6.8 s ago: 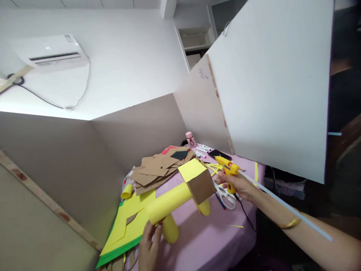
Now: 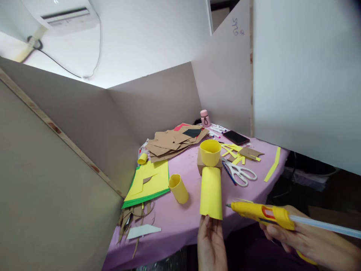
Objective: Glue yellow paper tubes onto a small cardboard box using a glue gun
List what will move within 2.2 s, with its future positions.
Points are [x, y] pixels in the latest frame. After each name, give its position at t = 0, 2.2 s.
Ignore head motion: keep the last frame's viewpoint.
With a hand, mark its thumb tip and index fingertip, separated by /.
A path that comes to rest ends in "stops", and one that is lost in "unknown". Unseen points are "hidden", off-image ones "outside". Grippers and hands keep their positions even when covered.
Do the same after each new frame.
small cardboard box with yellow tubes attached: [210, 173] [210, 166]
yellow glue gun: [266, 215] [250, 156]
left hand: [208, 216]/[205, 209] [271, 183]/[282, 194]
right hand: [260, 227]/[262, 229] [255, 158]/[250, 146]

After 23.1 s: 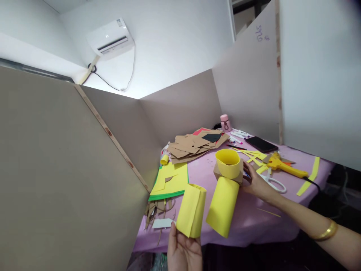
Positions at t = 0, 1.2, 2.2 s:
small cardboard box with yellow tubes attached: [228, 181] [231, 171] [220, 176]
yellow paper tube: [191, 211] [185, 207] hidden
left hand: [178, 224]/[178, 214] [169, 227]/[181, 217] unknown
right hand: [235, 187]/[239, 160] [237, 180]/[246, 156] [228, 183]/[238, 161]

